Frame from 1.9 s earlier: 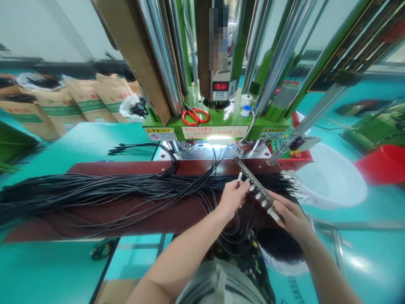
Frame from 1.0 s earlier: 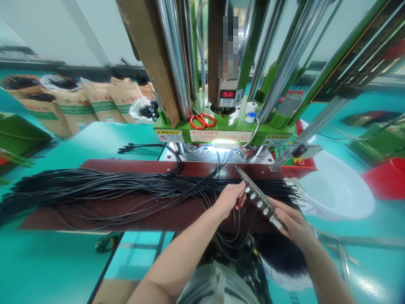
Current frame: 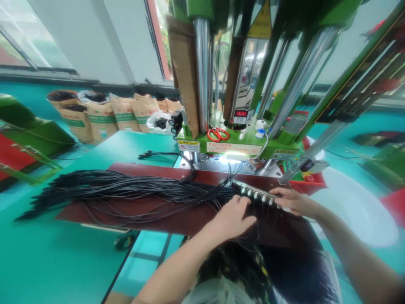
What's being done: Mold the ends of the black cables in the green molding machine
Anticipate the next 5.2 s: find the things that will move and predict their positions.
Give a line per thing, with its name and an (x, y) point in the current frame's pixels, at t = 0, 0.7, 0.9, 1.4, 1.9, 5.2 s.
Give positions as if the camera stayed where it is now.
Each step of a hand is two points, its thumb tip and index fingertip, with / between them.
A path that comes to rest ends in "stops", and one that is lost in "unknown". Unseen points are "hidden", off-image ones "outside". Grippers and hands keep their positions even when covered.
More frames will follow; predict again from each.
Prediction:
metal connector jig bar: (257, 192) (243, 176) stops
bunch of black cables with metal plugs: (248, 213) (241, 200) stops
bunch of black cables with molded ends: (227, 177) (227, 177) (227, 177) (227, 177) (227, 177) (231, 162)
left hand: (255, 217)/(253, 203) (226, 175)/(224, 176) (225, 169)/(223, 175) (222, 171)/(221, 176) (222, 171)/(221, 175) (239, 151)/(249, 155)

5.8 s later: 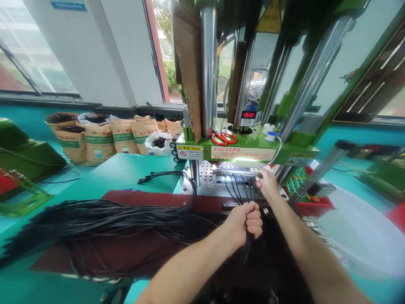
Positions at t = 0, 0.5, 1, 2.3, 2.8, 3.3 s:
metal connector jig bar: (237, 172) (243, 183) (243, 191) (248, 179) (252, 185) (256, 184)
bunch of black cables with metal plugs: (248, 227) (248, 227) (248, 227) (260, 217) (258, 219) (261, 218)
bunch of black cables with molded ends: (247, 211) (201, 237) (163, 181) (174, 176) stops
left hand: (257, 204)/(255, 209) (213, 217)/(216, 232) (160, 170)/(162, 174) (256, 238)/(251, 234) (276, 214)/(273, 216) (270, 208)/(269, 209)
right hand: (260, 168)/(261, 172) (267, 179)/(267, 181) (267, 198)/(265, 195) (274, 189)/(266, 189) (277, 198)/(268, 194) (276, 200)/(268, 195)

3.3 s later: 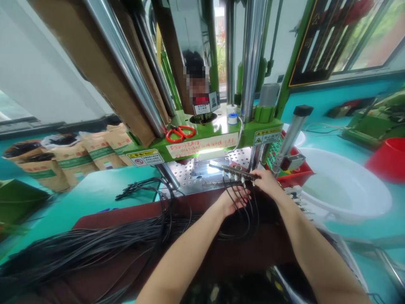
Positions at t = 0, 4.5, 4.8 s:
bunch of black cables with metal plugs: (243, 203) (218, 180) (220, 181)
left hand: (249, 192)/(249, 192) (205, 166)/(203, 164) (204, 167)/(203, 165)
right hand: (255, 182)/(248, 179) (243, 164)/(242, 158) (228, 160)/(228, 164)

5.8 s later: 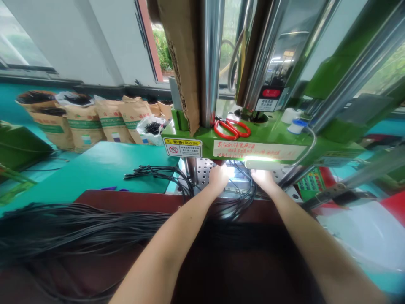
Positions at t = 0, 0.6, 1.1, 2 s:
left hand: (224, 169)/(225, 167) (232, 169)/(231, 168) (231, 167)/(232, 169) (238, 167)/(237, 167)

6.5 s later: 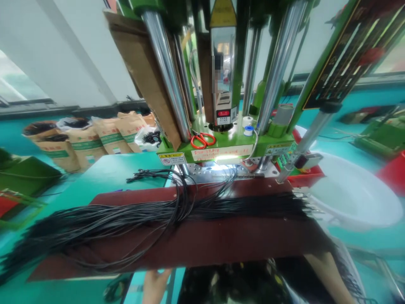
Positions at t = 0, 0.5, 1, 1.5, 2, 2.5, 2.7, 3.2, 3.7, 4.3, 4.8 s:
bunch of black cables with metal plugs: hidden hidden hidden hidden (253, 190) (261, 203) (271, 222) (290, 243) (278, 198) (281, 252) (271, 260)
left hand: (176, 254)/(168, 246) (173, 256)/(168, 248) (169, 274)/(161, 268) (242, 218)/(241, 205) (239, 199)/(239, 200) (240, 212)/(239, 216) (244, 235)/(239, 246) (293, 258)/(285, 254) (283, 206)/(278, 209) (276, 242)/(279, 258) (267, 233)/(279, 249)
right hand: (301, 244)/(301, 232) (302, 245)/(304, 242) (300, 245)/(300, 240) (309, 252)/(308, 233) (338, 247)/(337, 231) (301, 202)/(288, 186) (316, 196)/(302, 184) (293, 224)/(274, 215) (292, 203)/(293, 221) (274, 221)/(265, 227) (264, 231)/(249, 230)

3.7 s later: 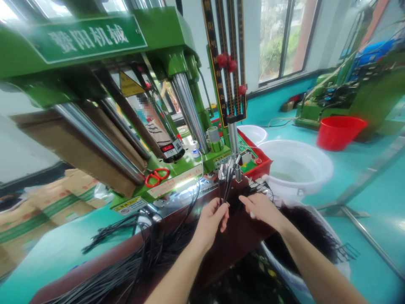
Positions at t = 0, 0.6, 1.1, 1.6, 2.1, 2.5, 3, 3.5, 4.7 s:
metal connector jig bar: hidden hidden hidden hidden hidden hidden (210, 189) (214, 192) (226, 201)
bunch of black cables with metal plugs: (225, 198) (235, 245) (234, 257) (233, 263) (230, 264) (228, 264) (212, 252) (208, 258) (227, 249)
left hand: (228, 203)/(229, 207) (231, 238)/(241, 251) (224, 234)/(240, 243) (234, 236)/(244, 247) (233, 233)/(244, 244) (234, 229)/(241, 241) (210, 223)/(216, 230) (204, 230)/(209, 235) (237, 224)/(234, 231)
right hand: (240, 196)/(247, 211) (221, 221)/(218, 230) (222, 233)/(215, 238) (220, 228)/(208, 229) (215, 237)/(199, 227) (216, 253)/(196, 235) (209, 197)/(206, 193) (220, 195)/(220, 195) (238, 213)/(233, 209)

